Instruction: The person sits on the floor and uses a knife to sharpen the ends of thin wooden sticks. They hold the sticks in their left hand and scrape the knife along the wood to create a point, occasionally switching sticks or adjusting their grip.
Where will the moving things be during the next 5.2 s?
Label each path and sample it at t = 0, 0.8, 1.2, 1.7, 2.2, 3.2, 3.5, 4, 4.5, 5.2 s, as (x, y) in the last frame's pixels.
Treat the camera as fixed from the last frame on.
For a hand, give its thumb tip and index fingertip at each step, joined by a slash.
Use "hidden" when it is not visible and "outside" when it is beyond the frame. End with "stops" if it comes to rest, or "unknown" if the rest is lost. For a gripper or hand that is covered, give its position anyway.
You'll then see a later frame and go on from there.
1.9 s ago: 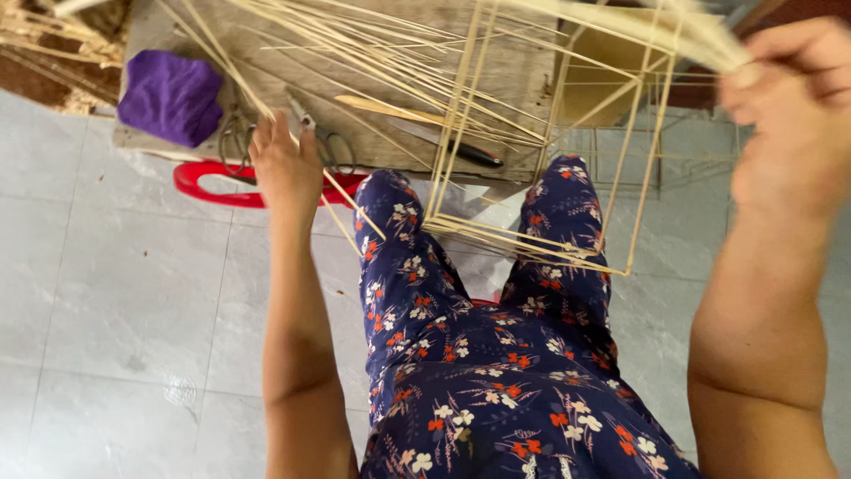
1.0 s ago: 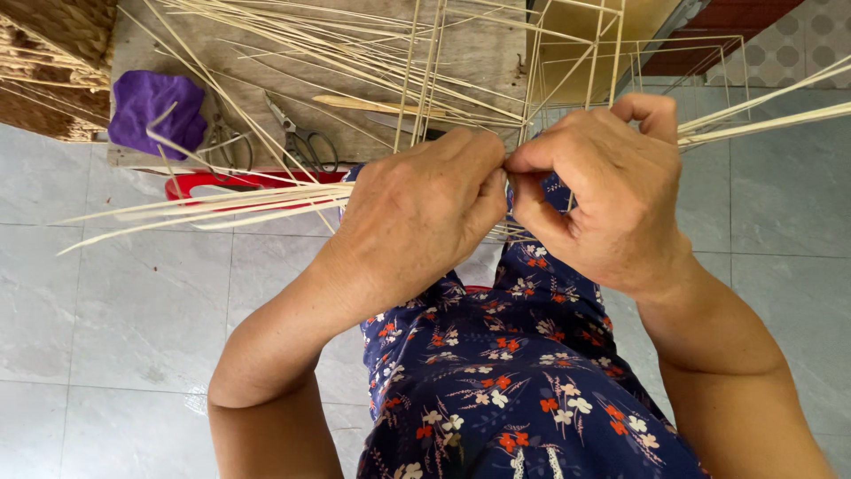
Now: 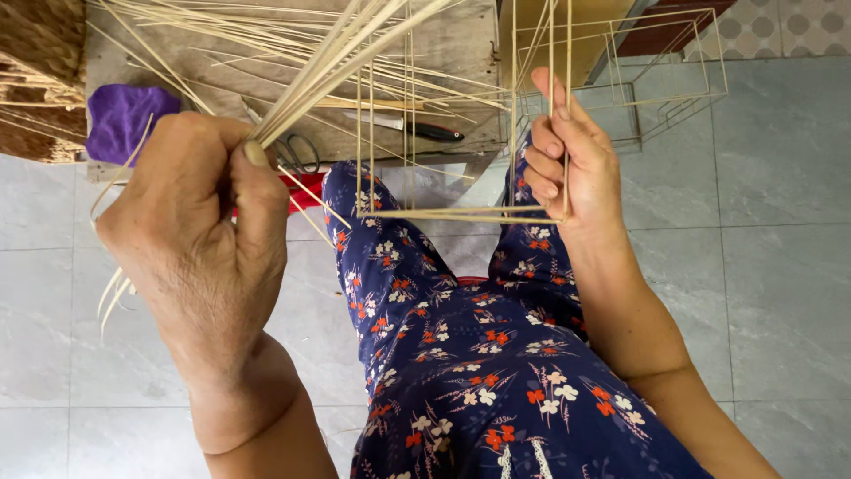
bundle of long thin sticks: (262, 137) (240, 165) (388, 193) (398, 209) (411, 226) (294, 150) (311, 130) (287, 136) (306, 127) (312, 132)
box-shaped stick frame: (465, 93) (760, 171) (710, 167) (677, 179) stops
large dark-handled scissors: (283, 140) (283, 140) (283, 140) (283, 140) (283, 140) (342, 129) (421, 130) (414, 150) (363, 140) (347, 141)
left hand: (237, 153)/(258, 166) (223, 183)/(247, 193) (377, 201)/(380, 206) (391, 215)/(390, 221) (406, 233)/(402, 235) (284, 161)/(297, 167) (302, 135)/(314, 140) (278, 141)/(293, 146) (303, 137)/(315, 144) (307, 140)/(320, 148)
right hand: (561, 112)/(540, 76) outside (833, 170)/(801, 187) (631, 210)/(618, 215) (462, 123)/(457, 117) (358, 135)/(347, 119) (443, 157)/(423, 131) (414, 167)/(405, 154) (351, 153)/(358, 152) (329, 153)/(347, 156)

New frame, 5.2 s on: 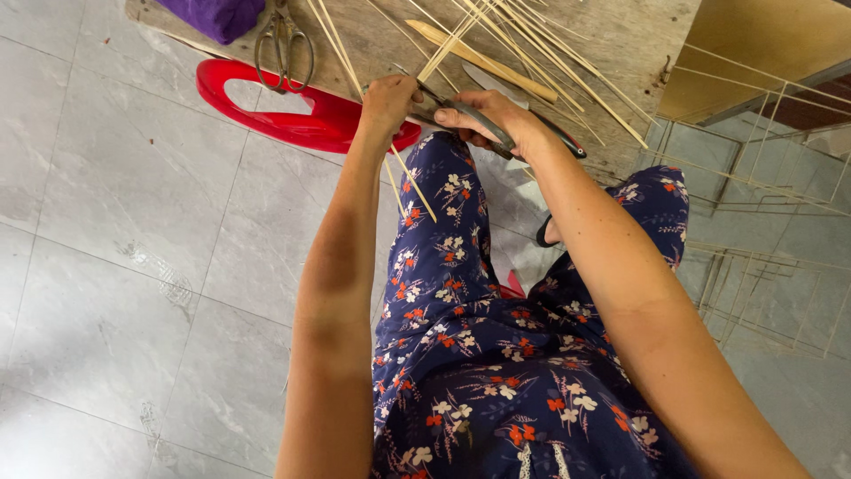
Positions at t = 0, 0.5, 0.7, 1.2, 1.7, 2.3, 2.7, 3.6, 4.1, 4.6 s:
bundle of long thin sticks: (419, 80) (418, 83) (420, 86) (409, 90) (391, 106) (334, 170) (488, 161) (800, 178) (377, 99) (339, 59)
large dark-handled scissors: (459, 112) (463, 120) (465, 120) (462, 121) (466, 124) (600, 121) (586, 106) (605, 133) stops
left hand: (410, 87)/(418, 100) (415, 90)/(419, 101) (417, 92)/(422, 104) (414, 93)/(422, 102) (419, 97)/(429, 106) (491, 126)/(513, 101) (690, 377)/(705, 369) (672, 298)/(661, 266) (463, 156)/(496, 165) (483, 170)/(511, 182)
right hand: (437, 117)/(445, 123) (439, 130)/(446, 131) (437, 130)/(448, 133) (436, 132)/(445, 127) (434, 129)/(447, 131) (586, 153)/(601, 118) (578, 138)/(600, 96) (720, 259)/(693, 260) (579, 163)/(577, 143) outside

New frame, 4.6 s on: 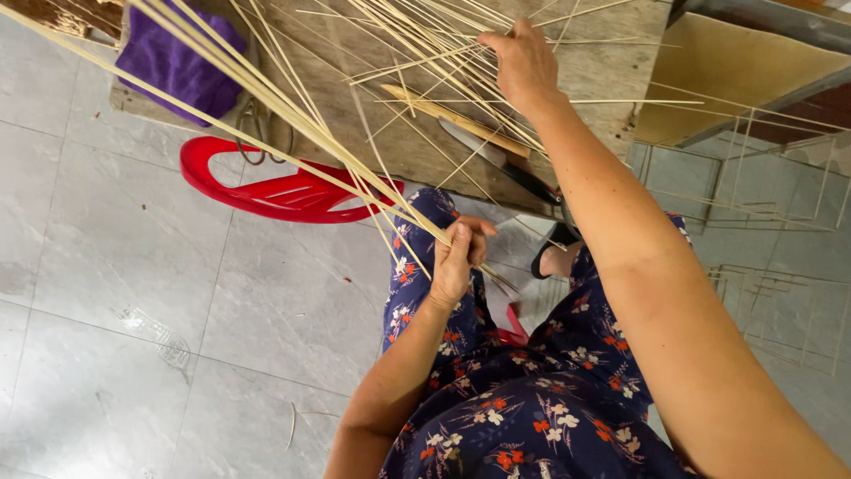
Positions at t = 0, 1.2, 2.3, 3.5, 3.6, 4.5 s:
bundle of long thin sticks: (319, 140) (329, 146) (312, 130) (360, 182) (352, 183) (364, 192)
knife with black and red handle: (503, 162) (503, 162) (503, 162) (515, 186) (499, 192) (530, 143)
flat pointed wooden tool: (456, 121) (456, 121) (456, 121) (456, 121) (456, 121) (486, 91)
pile of loose thin sticks: (445, 53) (445, 53) (445, 53) (445, 53) (445, 53) (536, 92)
bunch of short stick offcuts: (465, 64) (521, 113) hidden hidden hidden hidden
left hand: (461, 223)/(489, 232) (456, 219)/(485, 229) (457, 216)/(489, 227) (447, 219)/(476, 224) (437, 222)/(466, 223) (366, 173)/(374, 170)
right hand: (498, 53)/(481, 43) (505, 133)/(495, 113) unknown

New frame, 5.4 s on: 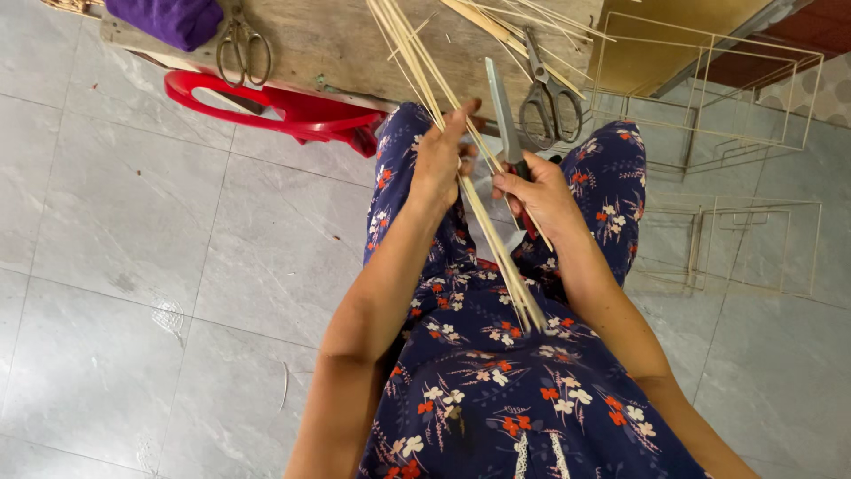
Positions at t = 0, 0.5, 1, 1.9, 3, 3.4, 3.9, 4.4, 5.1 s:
bundle of long thin sticks: (445, 133) (432, 123) (314, 53) (373, 66) (404, 45) stops
knife with black and red handle: (515, 157) (538, 211) (574, 205) (570, 203) (569, 208) (562, 198) (566, 138) (537, 100) (749, 149)
single thin stick: hidden hidden hidden hidden (319, 63) (327, 41) (302, 26) (328, 64) (563, 153)
left hand: (458, 110)/(476, 106) (386, 15)/(408, 35) (414, 7)/outside (396, 52)/(393, 47) (395, 21)/(394, 16) (398, 14)/(396, 10) outside (388, 8)/outside (359, 184)/(363, 175)
right hand: (498, 175)/(498, 171) (532, 223)/(523, 221) (567, 215)/(552, 213) (564, 219)/(548, 216) (560, 221)/(544, 218) (557, 208)/(538, 202) (549, 144)/(537, 125) (517, 96)/(505, 83) (707, 128)/(693, 125)

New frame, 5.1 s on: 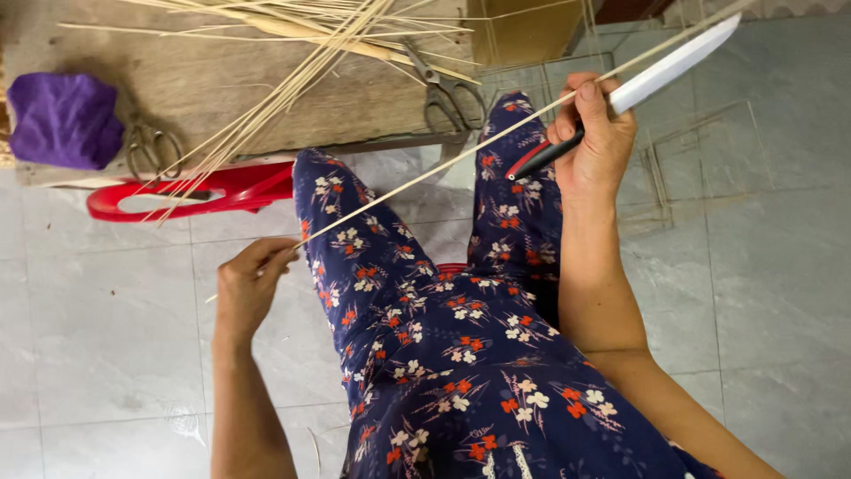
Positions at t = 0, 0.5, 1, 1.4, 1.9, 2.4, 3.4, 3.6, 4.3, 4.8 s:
knife with black and red handle: (614, 104) (439, 204) (433, 181) (494, 232) (484, 241) (485, 248) (486, 246) (483, 244) (507, 235) (488, 231)
single thin stick: (465, 154) (421, 197) (370, 215) (394, 243) (382, 251) (373, 260) (369, 257) (368, 255) (390, 223) (394, 214)
left hand: (291, 249)/(293, 240) (333, 198)/(336, 171) (408, 163)/(411, 134) (438, 190)/(437, 162) (433, 192)/(436, 165) (434, 191)/(436, 168) (437, 183)/(440, 171) (440, 178)/(437, 160) (436, 176)/(443, 152) (442, 167)/(441, 146)
right hand: (586, 86)/(575, 86) (408, 222)/(401, 222) (455, 221)/(414, 204) (510, 214)/(469, 135) (504, 223)/(467, 151) (508, 233)/(468, 158) (506, 230)/(477, 156) (501, 221)/(472, 149) (522, 200)/(470, 132) (497, 197)/(458, 132)

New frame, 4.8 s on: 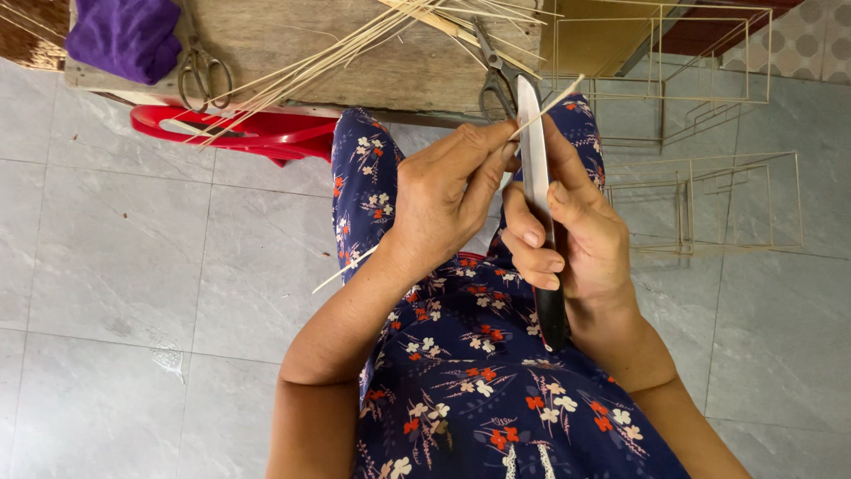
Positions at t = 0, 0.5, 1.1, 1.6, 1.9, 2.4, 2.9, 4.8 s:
knife with black and red handle: (540, 216) (548, 206) (559, 196) (569, 201) (563, 203) (541, 208) (531, 212) (478, 215)
single thin stick: (452, 180) (477, 151) (519, 124) (528, 123) (526, 125) (528, 104) (517, 114) hidden
left hand: (510, 143)/(517, 122) (493, 145)/(504, 122) (524, 134)/(526, 104) (527, 143)/(531, 112) (530, 140)/(532, 107) (494, 151)/(505, 117) (497, 142)/(502, 132) unknown
right hand: (562, 182)/(532, 114) (566, 165)/(537, 100) (572, 159)/(543, 98) (584, 160)/(554, 93) (578, 162)/(551, 98) (555, 175)/(530, 109) (542, 171)/(516, 110) (463, 186)/(428, 153)

